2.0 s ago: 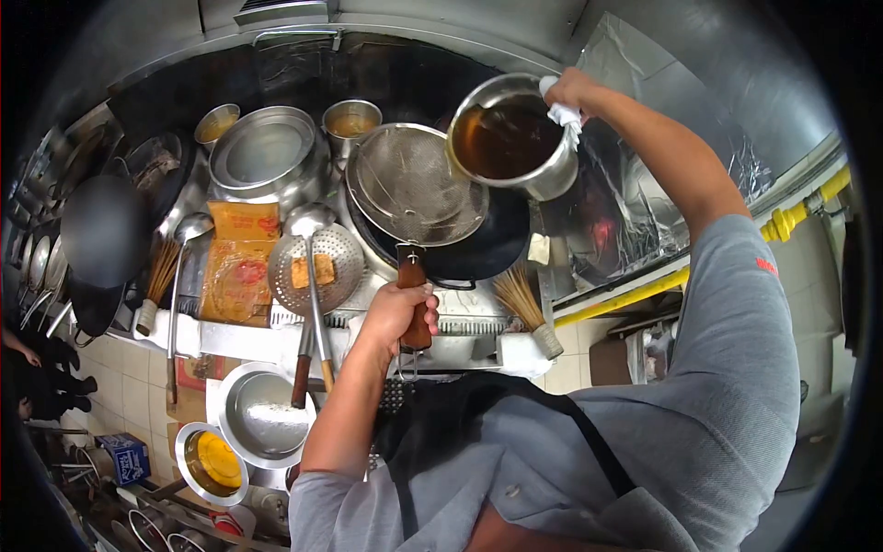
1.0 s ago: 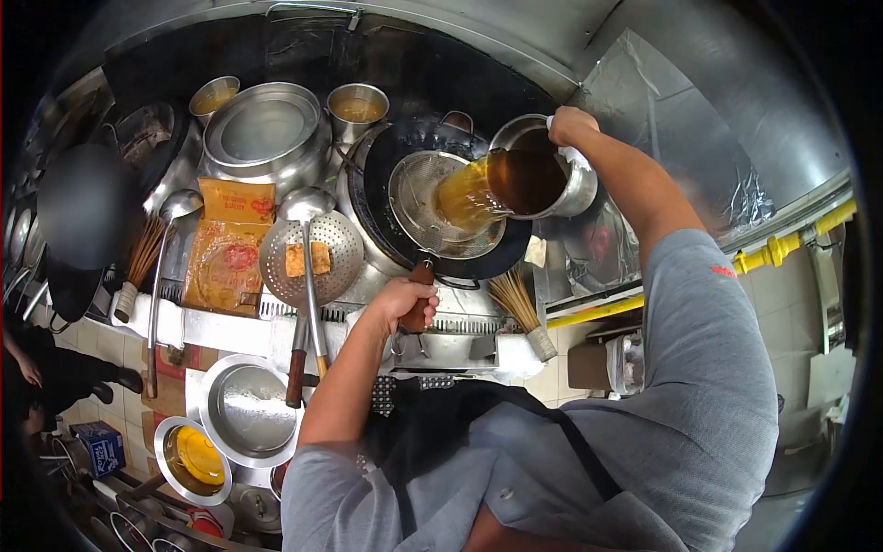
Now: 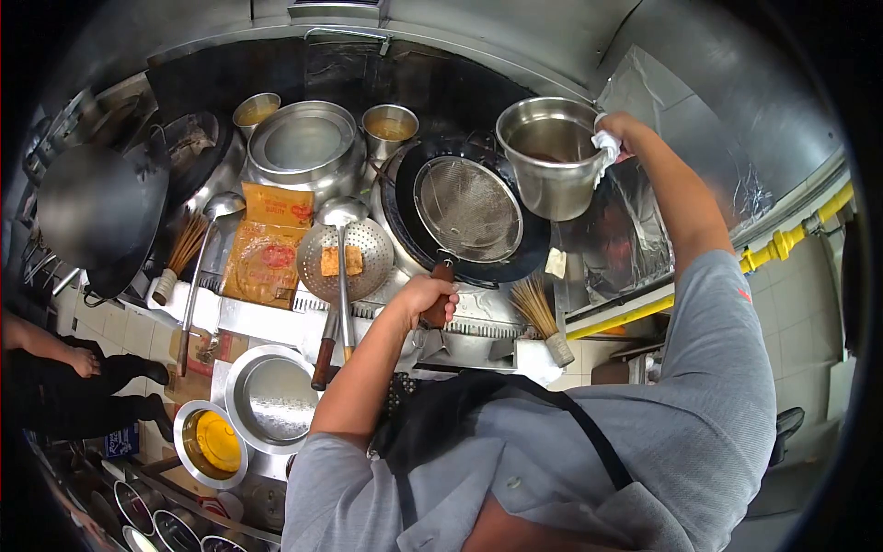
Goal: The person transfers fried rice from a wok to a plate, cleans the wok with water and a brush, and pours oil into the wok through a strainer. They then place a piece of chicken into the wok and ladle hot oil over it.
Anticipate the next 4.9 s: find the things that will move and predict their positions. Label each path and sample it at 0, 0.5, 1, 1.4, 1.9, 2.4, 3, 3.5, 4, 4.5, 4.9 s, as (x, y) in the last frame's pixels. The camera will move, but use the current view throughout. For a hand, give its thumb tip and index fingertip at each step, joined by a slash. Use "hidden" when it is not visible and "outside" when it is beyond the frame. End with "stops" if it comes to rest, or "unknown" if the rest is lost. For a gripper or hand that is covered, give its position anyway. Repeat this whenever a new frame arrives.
steel oil pot: (552, 155) (372, 126) (239, 237) (242, 247) stops
white cloth: (606, 146) (451, 103) (282, 233) (273, 94) (421, 322) (425, 489) outside outside stops
wire mesh strainer with wooden handle: (468, 210) (474, 224) (432, 193) (325, 212) (227, 222) stops
fine mesh skimmer with metal handle: (468, 213) (475, 227) (433, 196) (324, 215) (229, 227) stops
left hand: (455, 288)/(453, 296) (457, 309)/(452, 320) (421, 302)/(417, 312) (307, 346)/(305, 355) (252, 412)/(302, 396) (416, 518)/(418, 485) outside outside outside outside outside
right hand: (594, 128)/(595, 135) (434, 92)/(435, 96) (267, 221)/(272, 220) (304, 67)/(313, 78) (466, 282)/(416, 302) (456, 499)/(407, 487) outside outside outside outside outside

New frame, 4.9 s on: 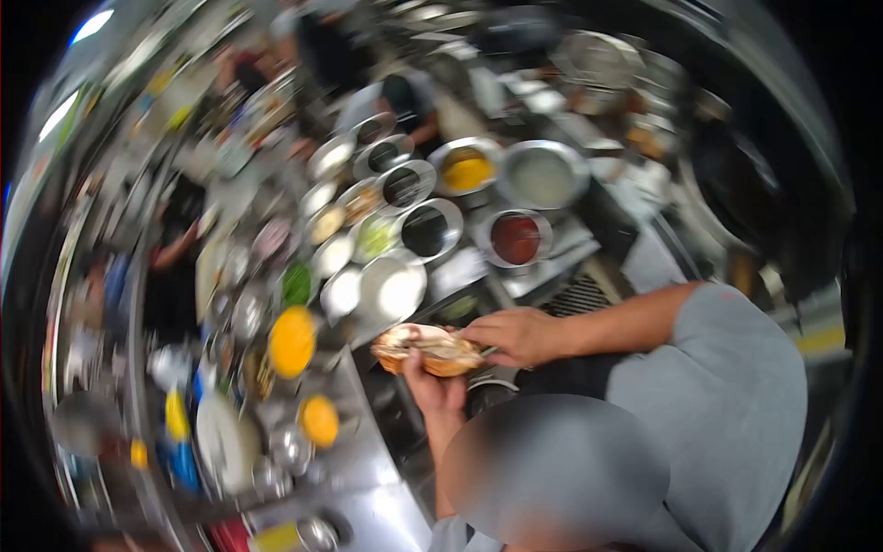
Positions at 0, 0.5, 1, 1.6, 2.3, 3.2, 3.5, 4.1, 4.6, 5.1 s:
piece of chicken: (428, 349) (734, 209) (762, 225) (737, 177) stops
left hand: (414, 355)/(420, 332) (745, 188)/(748, 201) (730, 218)/(726, 230) (459, 327)/(452, 321) (220, 491)/(223, 494) (221, 499)/(233, 497) stops
right hand: (497, 360)/(469, 330) (753, 249)/(751, 245) (771, 230)/(771, 233) (681, 372)/(687, 367) (612, 295)/(621, 294) (629, 335)/(637, 338) (637, 344)/(644, 349) (633, 330)/(639, 336) stops

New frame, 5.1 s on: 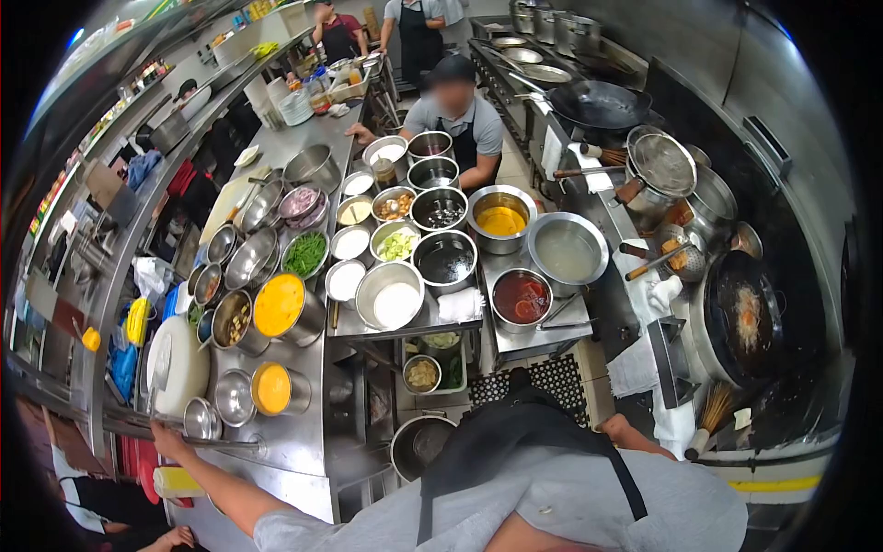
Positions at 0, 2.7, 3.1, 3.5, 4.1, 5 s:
wire mesh strainer with wooden handle: (662, 161) (662, 161) (669, 163) (663, 162) (660, 148) (688, 175)
fine mesh skimmer with metal handle: (662, 163) (662, 163) (665, 166) (665, 163) (760, 223) (757, 331)
left hand: (156, 417)/(160, 417) (268, 276)/(248, 262) (640, 187)/(625, 167) (654, 206)/(641, 207) (642, 191)/(638, 191) (620, 256)/(606, 254)
right hand: (596, 425)/(598, 432) (619, 201)/(611, 203) (629, 202)/(626, 202) (639, 206)/(642, 207) (718, 295)/(724, 288) (743, 422)/(758, 404)

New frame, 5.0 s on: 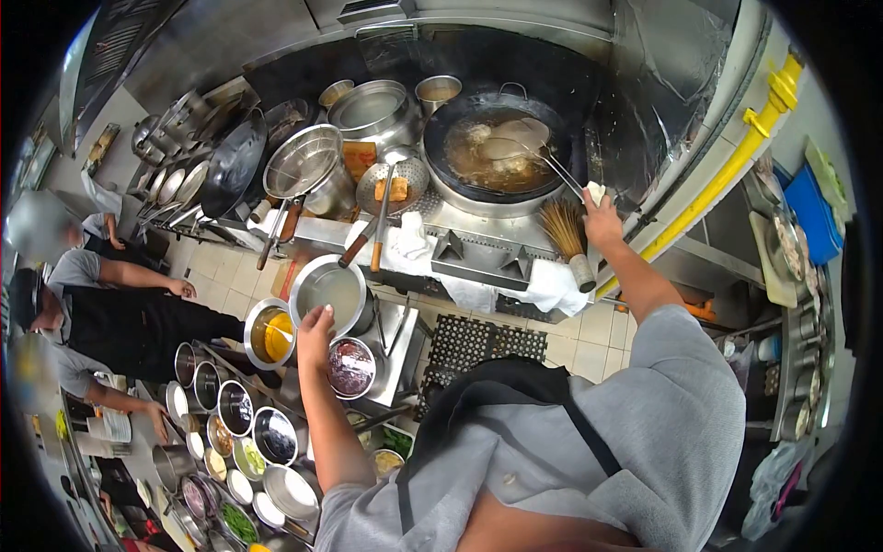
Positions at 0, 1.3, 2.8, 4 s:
wire mesh strainer with wooden handle: (302, 161) (302, 161) (486, 154) (489, 150)
fine mesh skimmer with metal handle: (516, 142) (500, 114) (525, 105) (313, 157)
left hand: (327, 306)/(324, 306) (340, 332)/(343, 325) (380, 194)/(354, 167) (313, 374)/(299, 354)
right hand: (593, 214)/(587, 188) (559, 193)/(550, 181) (553, 221)/(551, 216) (426, 360)/(437, 358)

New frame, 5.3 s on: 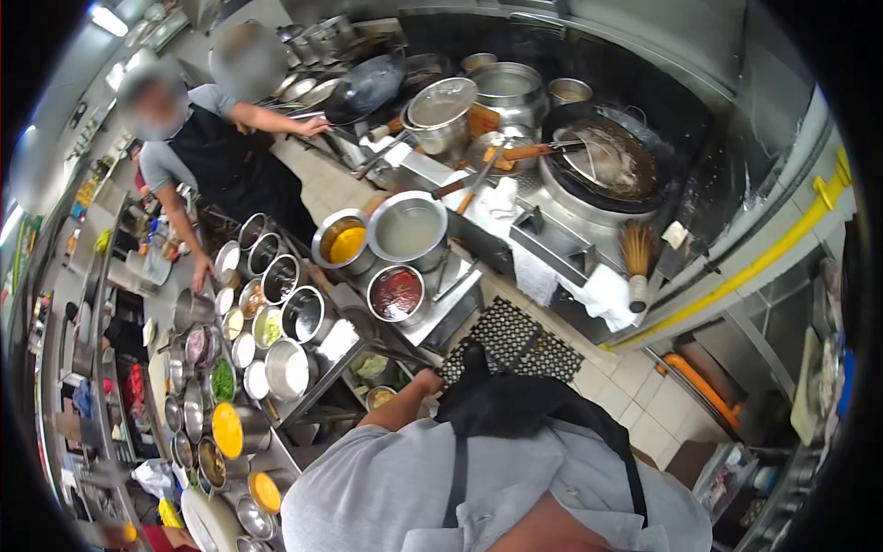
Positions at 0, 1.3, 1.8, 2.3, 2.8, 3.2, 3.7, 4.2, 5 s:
long steel ladle: (505, 141) (514, 124) (513, 89) (488, 145) (492, 127) (445, 84) (478, 55) (624, 116) (638, 139)
perforated steel skimmer: (501, 156) (500, 154) (494, 135) (492, 155) stops
square golden fried food piece: (498, 159) (498, 159) (492, 137) (469, 147) (485, 124) (440, 90) (426, 105) stops
left hand: (443, 388)/(442, 386) (454, 176)/(454, 185) (459, 172)/(458, 175) (466, 183)/(462, 186) (389, 158)/(410, 170) (397, 141)/(399, 143) (391, 146)/(398, 151) (360, 161)/(374, 174) (341, 165)/(338, 169)
right hand: (595, 424)/(600, 429) (469, 165)/(472, 173) (505, 163)/(512, 164) (503, 157)/(507, 159) (512, 141)/(511, 146) (472, 112)/(473, 117) (483, 111)/(488, 110) (602, 179)/(606, 181) (628, 186)/(629, 191)

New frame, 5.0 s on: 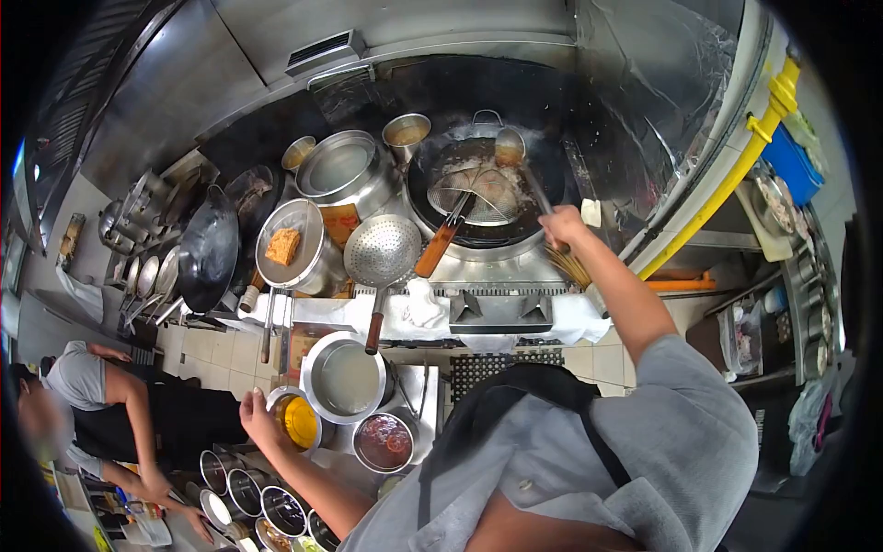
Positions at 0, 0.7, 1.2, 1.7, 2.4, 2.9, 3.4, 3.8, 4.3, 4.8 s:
long steel ladle: (509, 146) (512, 77) (517, 138) (486, 160) (505, 105) (489, 165) (493, 140) (508, 138) (529, 158) (534, 139)
left hand: (254, 390)/(252, 390) (246, 398)/(238, 396) (239, 415)/(224, 415) (245, 425)/(229, 420) (230, 387)/(219, 379) (236, 407)/(226, 399) (249, 405)/(232, 400) (254, 431)/(238, 425) (285, 330)/(299, 337) (300, 318)/(304, 326)
right hand: (545, 215)/(547, 219) (579, 132)/(588, 138) (585, 213)/(589, 206) (553, 186)/(548, 193) (599, 191)/(601, 194) (545, 201)/(546, 206) (598, 199)/(604, 207) (604, 221)/(605, 222) (618, 252)/(622, 259) (597, 221)/(599, 228)

